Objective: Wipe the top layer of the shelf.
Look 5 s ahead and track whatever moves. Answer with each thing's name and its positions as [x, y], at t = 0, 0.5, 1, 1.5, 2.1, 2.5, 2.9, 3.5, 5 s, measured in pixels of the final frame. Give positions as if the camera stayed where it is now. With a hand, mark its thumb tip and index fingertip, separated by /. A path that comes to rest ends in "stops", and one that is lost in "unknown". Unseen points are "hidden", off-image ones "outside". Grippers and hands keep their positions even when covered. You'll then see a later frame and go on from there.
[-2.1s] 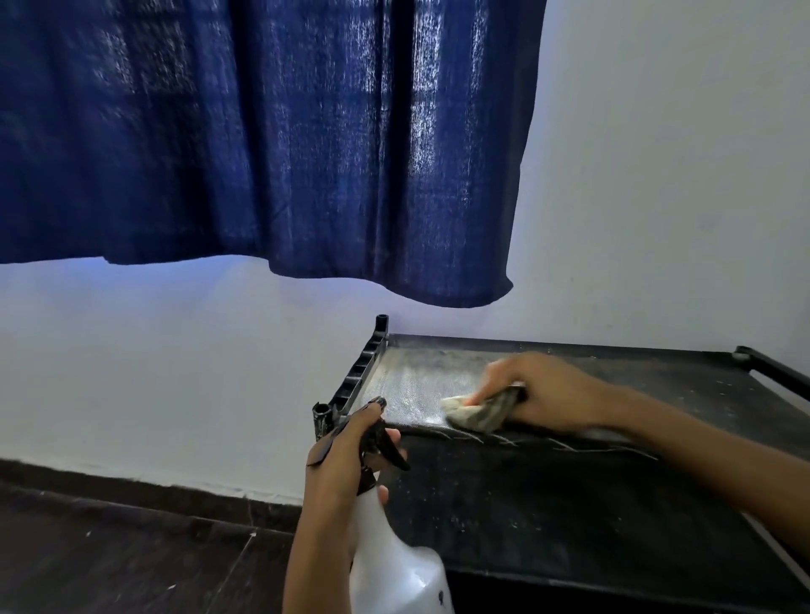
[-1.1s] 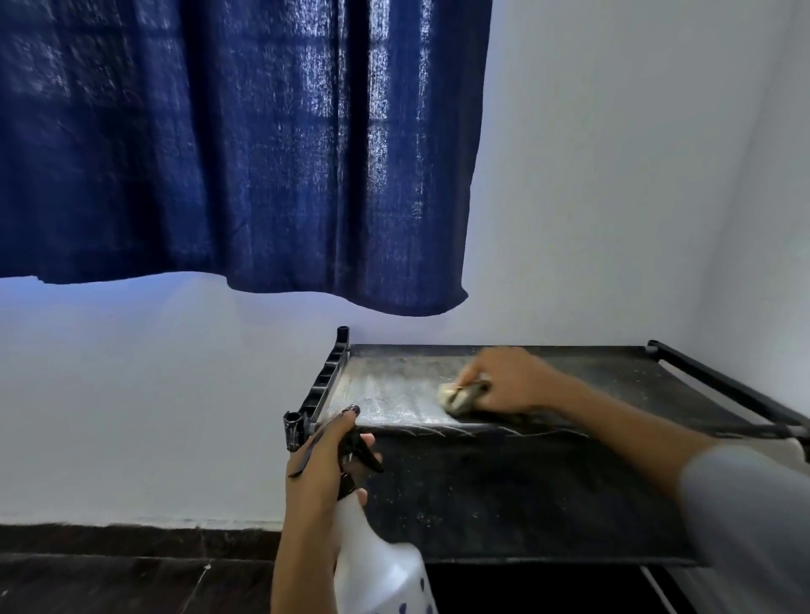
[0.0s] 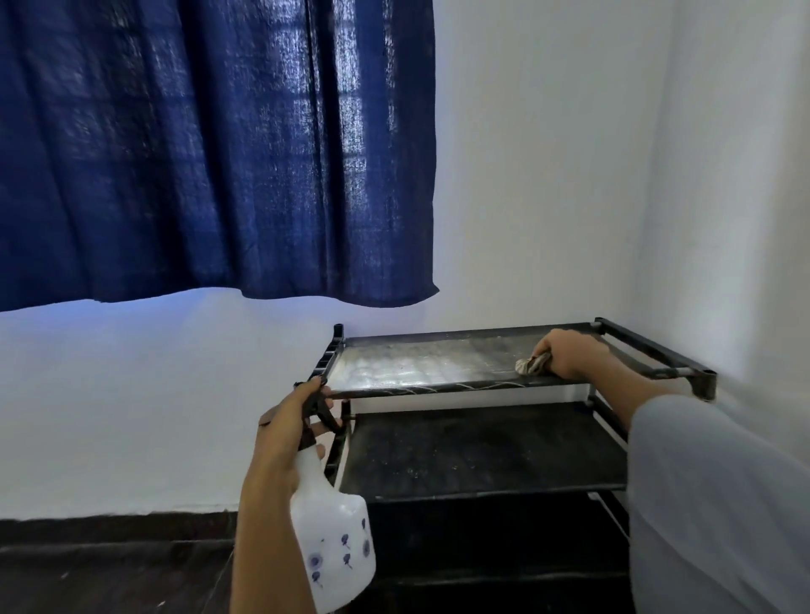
white spray bottle with black trigger: [321, 509] [358, 486] [402, 468] [415, 470] [423, 453] [427, 451] [426, 449] [429, 449] [409, 462]
beige striped cleaning cloth: [533, 365] [531, 365] [421, 366] [550, 357] [405, 353] [508, 338] [484, 348] [539, 338] [419, 373]
left hand: [320, 378]/[336, 392] [342, 374]/[341, 375] [396, 379]/[396, 380] [408, 378]/[415, 389] [408, 378]/[415, 382] [410, 379]/[416, 378] [407, 381]/[410, 378] [410, 377]/[417, 376] [401, 379]/[394, 382]
right hand: [551, 362]/[530, 361] [553, 363]/[526, 354] [429, 363]/[414, 358] [566, 358]/[541, 354] [421, 346]/[398, 342] [523, 330]/[508, 330] [443, 334]/[442, 328] [552, 336]/[546, 335] [440, 365]/[420, 366]

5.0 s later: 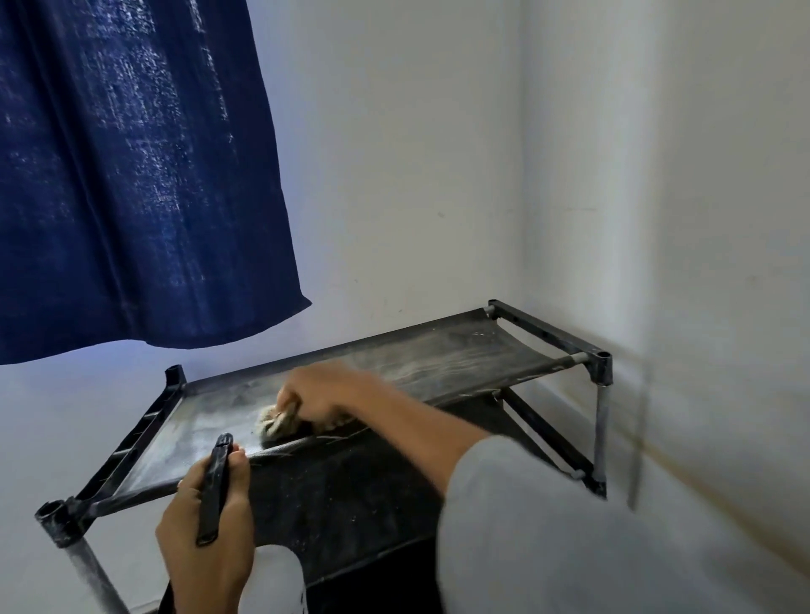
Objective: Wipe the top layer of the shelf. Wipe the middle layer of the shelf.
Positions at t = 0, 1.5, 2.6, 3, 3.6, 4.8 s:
white spray bottle with black trigger: [266, 567] [414, 501] [404, 511] [407, 514] [403, 519] outside
beige striped cleaning cloth: [280, 423] [477, 343] [473, 370] [446, 368] [497, 355] [329, 441]
left hand: [241, 447]/[239, 449] [390, 414]/[390, 414] [386, 418]/[390, 414] [391, 413]/[399, 421] [392, 418]/[400, 420] [263, 517]/[287, 508]
right hand: [306, 406]/[283, 411] [498, 332]/[471, 338] [500, 360]/[454, 385] [439, 353]/[431, 351] [503, 354]/[481, 355] [295, 422]/[294, 430]

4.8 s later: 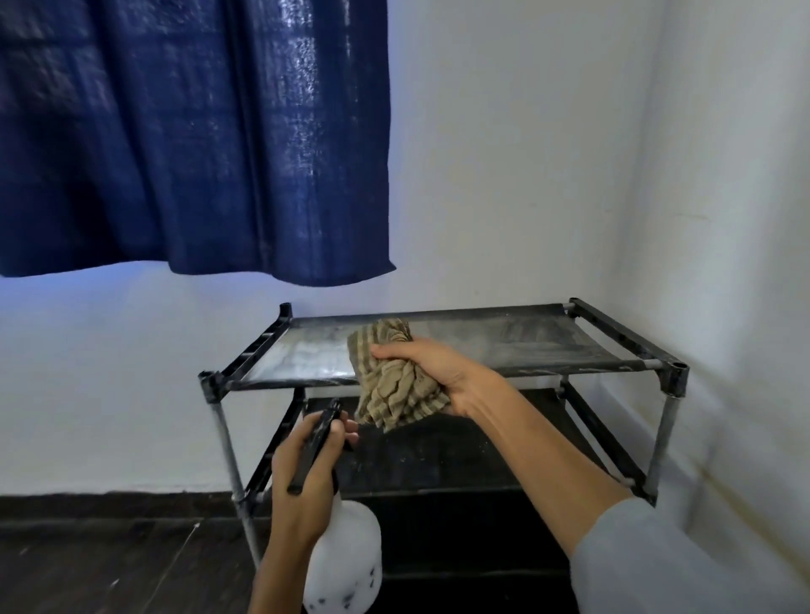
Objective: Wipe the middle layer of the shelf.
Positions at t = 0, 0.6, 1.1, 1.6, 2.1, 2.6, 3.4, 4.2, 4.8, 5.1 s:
white spray bottle with black trigger: [339, 529] [258, 594] [255, 600] [270, 602] [268, 600] [269, 588] [279, 578] [292, 564] [294, 565] [305, 561]
beige striped cleaning cloth: [392, 380] [368, 464] [311, 482] [304, 439] [313, 448] [351, 449] [322, 470] [318, 486] [360, 466] [347, 470]
left hand: [334, 423]/[351, 422] [269, 458]/[284, 473] [260, 475]/[269, 501] [267, 479]/[273, 509] [263, 476]/[270, 506] [264, 470]/[270, 504] [275, 459]/[288, 484] [282, 460]/[294, 479] [283, 460]/[292, 473] [292, 456]/[292, 468]
right hand: [369, 357]/[367, 364] [369, 435]/[373, 444] [288, 460]/[296, 439] [309, 439]/[306, 430] [315, 448]/[310, 441] [356, 451]/[354, 444] [334, 463]/[312, 461] [317, 485]/[304, 480] [358, 462]/[341, 453] [354, 467]/[339, 462]

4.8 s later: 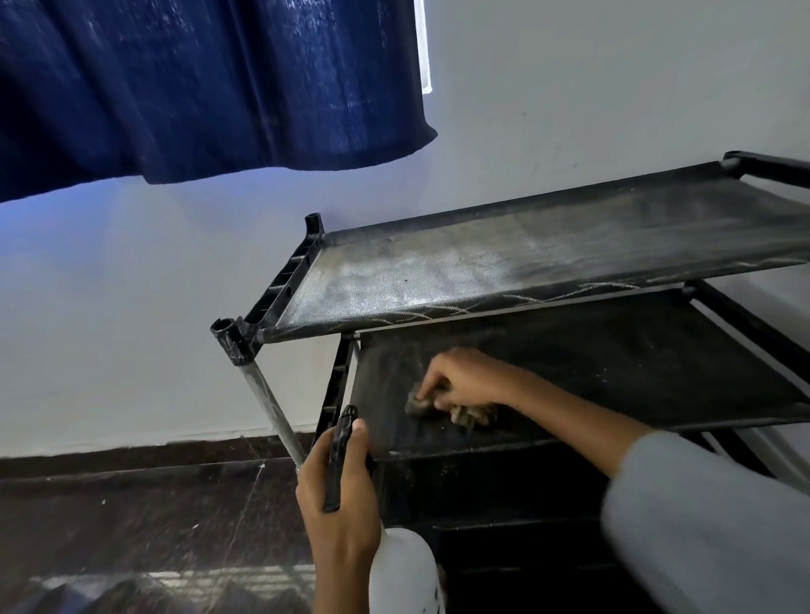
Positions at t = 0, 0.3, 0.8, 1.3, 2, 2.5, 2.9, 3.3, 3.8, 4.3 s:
white spray bottle with black trigger: [397, 555] [409, 548] [422, 531] [423, 528] [416, 564] [425, 571] [422, 576] [417, 584] [400, 590] [413, 574]
beige striped cleaning cloth: [443, 408] [429, 416] [468, 334] hidden hidden [452, 415] [600, 393] [422, 435] [589, 407] [375, 436]
left hand: [355, 421]/[367, 434] [366, 417]/[365, 426] [381, 401]/[374, 408] [375, 392]/[367, 396] [365, 400]/[389, 423] [369, 403]/[398, 432] [368, 407]/[395, 429] [361, 409]/[386, 427] [342, 421]/[361, 426] [361, 413]/[388, 429]
right hand: [439, 404]/[416, 394] [438, 412]/[417, 407] [478, 335]/[475, 329] [443, 349]/[441, 346] [557, 367]/[558, 360] [456, 416]/[443, 404] [579, 378]/[579, 375] [400, 436]/[388, 430] [600, 409]/[582, 405] [393, 435]/[382, 440]

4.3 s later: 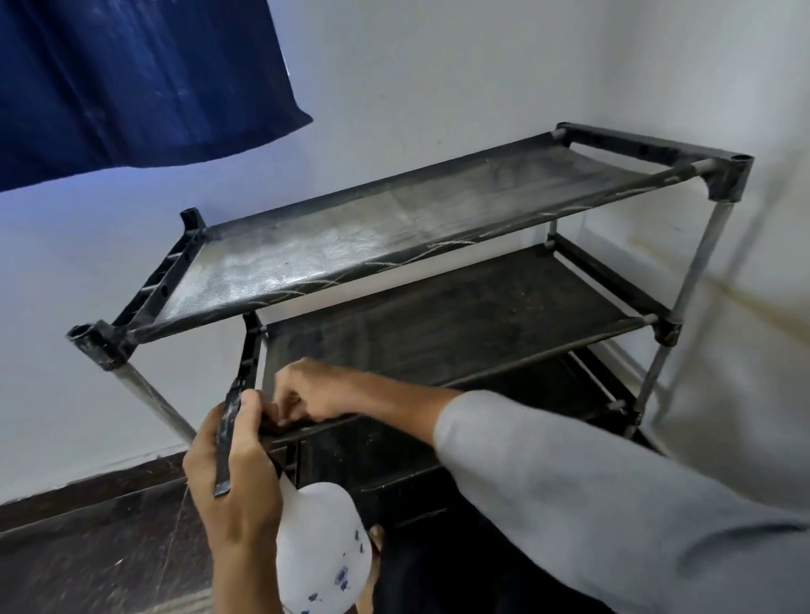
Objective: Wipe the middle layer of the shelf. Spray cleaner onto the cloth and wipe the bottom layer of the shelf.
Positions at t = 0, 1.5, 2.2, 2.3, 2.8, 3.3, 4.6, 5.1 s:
white spray bottle with black trigger: [311, 522] [480, 408] [477, 403] [481, 403] [476, 412] [463, 420] outside outside
beige striped cleaning cloth: [283, 418] hidden [415, 306] [437, 299] [494, 344] [565, 312] [394, 425] [366, 548]
left hand: [245, 393]/[278, 403] [481, 296]/[484, 307] [474, 299]/[480, 311] [479, 297]/[485, 313] [481, 300]/[484, 321] [469, 308]/[467, 330] [239, 442]/[261, 462] [288, 593]/[288, 585]
right hand: [301, 414]/[291, 420] [446, 306]/[446, 307] [423, 305]/[430, 317] [448, 301]/[449, 307] [481, 326]/[474, 321] [574, 306]/[554, 306] [379, 405]/[371, 376] [351, 499]/[318, 528]

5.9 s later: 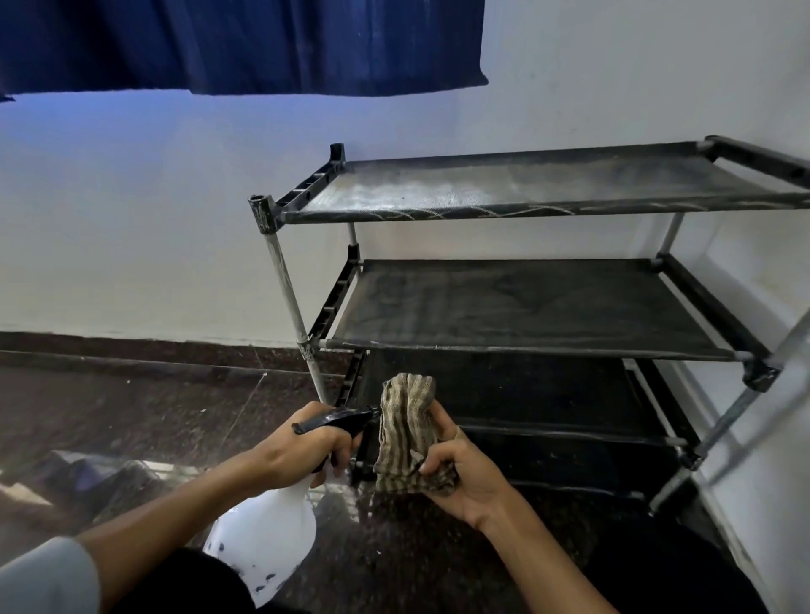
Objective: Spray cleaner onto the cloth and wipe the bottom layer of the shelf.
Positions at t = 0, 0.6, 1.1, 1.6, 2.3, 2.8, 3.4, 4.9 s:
white spray bottle with black trigger: [272, 519] [272, 526] [266, 543] [337, 507] [353, 463] [363, 459] [372, 464] [371, 466]
beige striped cleaning cloth: [409, 434] [422, 438] [434, 454] [409, 424] [401, 352] [374, 401] [479, 359] [472, 410]
left hand: [345, 454]/[353, 453] [359, 475]/[360, 481] [371, 502]/[364, 493] [366, 462]/[360, 438] [364, 410]/[359, 420] [369, 410]/[371, 416] [374, 409]/[371, 425] [371, 412]/[370, 425]
right hand: [420, 474]/[397, 393] [435, 476]/[416, 394] [441, 444]/[416, 411] [414, 403]/[414, 388] [410, 351]/[410, 344] [379, 402]/[370, 388] [484, 363]/[492, 352] [476, 417]/[457, 402]

